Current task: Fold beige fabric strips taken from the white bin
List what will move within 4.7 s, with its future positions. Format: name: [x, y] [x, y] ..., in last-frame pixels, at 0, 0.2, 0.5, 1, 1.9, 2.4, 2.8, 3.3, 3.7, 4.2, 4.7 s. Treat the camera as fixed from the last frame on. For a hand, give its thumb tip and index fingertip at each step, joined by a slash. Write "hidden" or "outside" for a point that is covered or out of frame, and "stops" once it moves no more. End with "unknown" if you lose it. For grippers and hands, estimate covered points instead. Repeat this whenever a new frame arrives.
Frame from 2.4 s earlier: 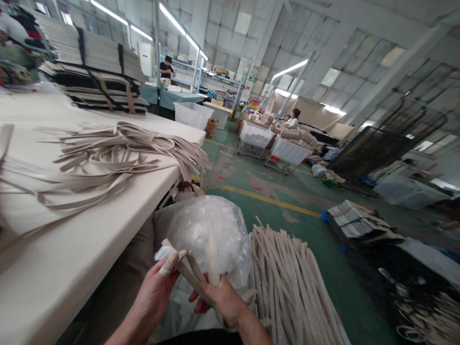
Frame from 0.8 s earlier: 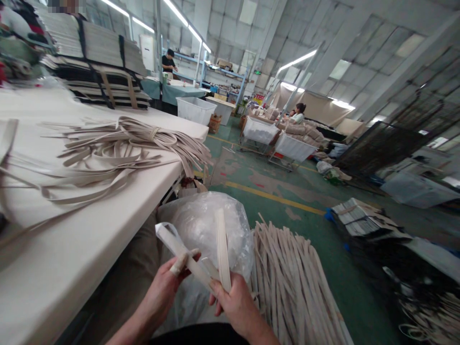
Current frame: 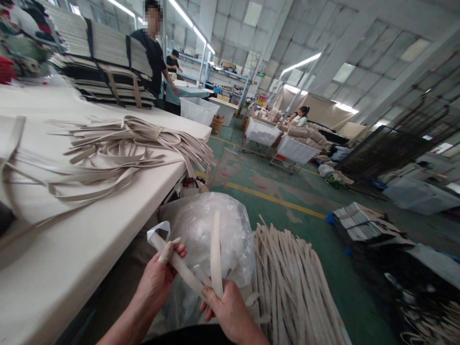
bunch of beige fabric strips: [216, 273] [212, 272] [216, 267] [221, 270] [209, 276] [214, 267] stops
beige fabric strip: [183, 269] [184, 270] [186, 270] [186, 269] [181, 257] [183, 256] [182, 255] [181, 256] [183, 257] [190, 264] [191, 264]
clear plastic sleeve: [158, 230] [164, 237] [167, 235] [163, 238] [167, 236] [171, 223] [177, 231] [168, 232] [167, 234] [177, 238] [174, 235]
left hand: [175, 245]/[179, 242] [183, 251]/[191, 252] [182, 253]/[193, 250] [180, 263]/[187, 253] [187, 260]/[187, 256] [191, 260]/[193, 257] [193, 261]/[194, 260] [193, 265]/[194, 263] [195, 265]/[195, 261] [201, 272]/[202, 271] [204, 275]/[205, 277]
right hand: [201, 286]/[197, 298] [198, 284]/[194, 295] [201, 279]/[195, 286] [206, 278]/[203, 297] [200, 290]/[203, 290] [203, 282]/[206, 289] [202, 280]/[204, 285] [202, 279]/[203, 284] [205, 278]/[205, 285] [200, 278]/[201, 286] [201, 280]/[200, 286]

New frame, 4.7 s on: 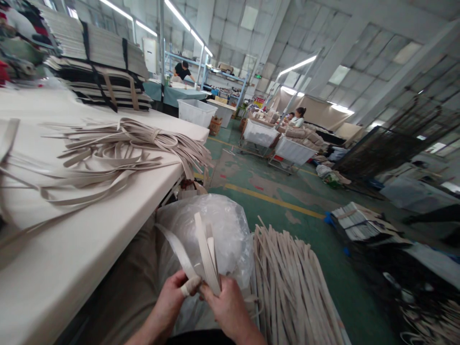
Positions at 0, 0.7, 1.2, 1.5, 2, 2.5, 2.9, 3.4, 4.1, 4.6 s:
bunch of beige fabric strips: [210, 268] [217, 275] [217, 274] [219, 272] [219, 275] [220, 273] [219, 277] [226, 264] stops
beige fabric strip: [188, 268] [183, 265] [188, 269] [191, 270] [188, 272] [184, 265] [180, 254] [190, 262] [194, 270] [198, 283]
clear plastic sleeve: [171, 239] [166, 236] [172, 244] [174, 246] [169, 247] [166, 238] [172, 236] [184, 241] [191, 249] [197, 261]
left hand: [202, 279]/[202, 281] [190, 269]/[191, 264] [201, 281]/[202, 280] [181, 255]/[186, 254] [176, 255]/[177, 251] [180, 256]/[179, 245] [190, 265]/[190, 257] [199, 280]/[199, 270] [203, 281]/[205, 273] [207, 292]/[212, 281]
right hand: [198, 284]/[197, 291] [208, 290]/[207, 297] [203, 286]/[203, 295] [206, 285]/[206, 288] [204, 291]/[205, 289] [206, 292]/[205, 290] [205, 298]/[200, 297] [208, 281]/[212, 290] stops

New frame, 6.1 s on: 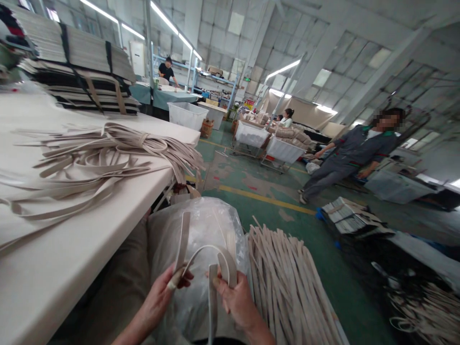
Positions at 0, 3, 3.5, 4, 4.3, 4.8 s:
bunch of beige fabric strips: [231, 268] hidden outside [265, 313] [232, 281] [208, 277]
left hand: [181, 275]/[189, 269] [175, 317]/[182, 308] [200, 304]/[194, 308] [174, 288]/[185, 278] [162, 292]/[183, 266] [172, 309]/[191, 304]

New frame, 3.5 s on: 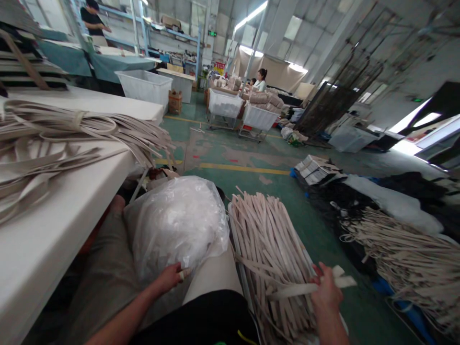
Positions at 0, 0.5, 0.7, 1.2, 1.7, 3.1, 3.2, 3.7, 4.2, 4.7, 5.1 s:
bunch of beige fabric strips: [309, 287] [243, 264] [212, 247] [189, 249] [215, 216] [183, 260] [183, 257] [178, 249] [181, 249] [186, 248] [188, 244]
beige fabric strip: hidden hidden hidden hidden hidden [167, 272] [166, 265] [165, 261] [167, 258] [162, 260] [151, 253]
clear plastic sleeve: hidden hidden hidden hidden hidden [138, 244] [142, 246] [145, 250] [149, 250] [133, 247] [117, 233]
left hand: [191, 271]/[186, 275] [161, 267]/[172, 255] [145, 274]/[164, 246] [155, 286]/[174, 276] unknown
right hand: [320, 262]/[319, 263] [239, 235]/[232, 240] [198, 249]/[191, 258] [172, 262]/[173, 273] [196, 231]/[194, 237] [170, 281]/[172, 299] [168, 275]/[169, 293] [166, 269]/[165, 283] [167, 267]/[168, 281] [171, 269]/[173, 280] [173, 261]/[179, 280]

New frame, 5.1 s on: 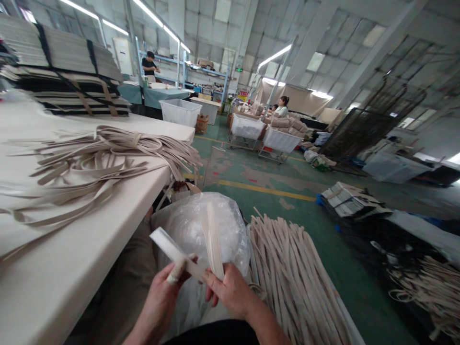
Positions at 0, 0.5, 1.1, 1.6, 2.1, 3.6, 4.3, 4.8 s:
bunch of beige fabric strips: [216, 259] [217, 256] [212, 257] [215, 257] [215, 256] [205, 262] [266, 242] [284, 241]
beige fabric strip: [183, 261] [183, 263] [189, 265] [188, 265] [188, 266] [187, 268] [209, 291] [215, 311]
clear plastic sleeve: [160, 237] [149, 234] [167, 249] [162, 246] [168, 249] [168, 251] [193, 280] [201, 297]
left hand: [184, 261]/[191, 258] [180, 260]/[188, 255] [188, 265]/[195, 260] [184, 262]/[190, 257] [192, 268]/[199, 265] [188, 268]/[199, 268] [170, 256]/[176, 254] [174, 251]/[174, 246]
right hand: [202, 273]/[205, 294] [201, 271]/[203, 291] [201, 270]/[202, 291] [202, 271]/[204, 291] [202, 271]/[203, 289] [197, 291]/[188, 283] [250, 264]/[242, 267] [265, 247]/[259, 253]

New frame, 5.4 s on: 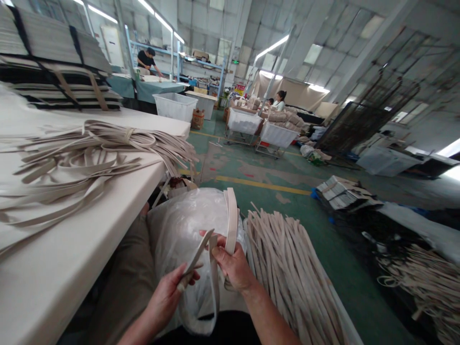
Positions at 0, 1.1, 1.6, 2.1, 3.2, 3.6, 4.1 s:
bunch of beige fabric strips: [231, 235] [217, 246] [242, 232] stops
beige fabric strip: [199, 328] [197, 287] [206, 272] [207, 275] [200, 324] stops
clear plastic sleeve: [195, 327] [196, 304] [191, 309] [198, 292] [195, 324] stops
left hand: [195, 276]/[199, 279] [200, 282]/[210, 278] [205, 285]/[204, 295] [203, 288]/[203, 292] [191, 271]/[196, 273] stops
right hand: [212, 248]/[204, 247] [199, 263]/[197, 269] [220, 241]/[215, 245] [224, 239]/[219, 242] stops

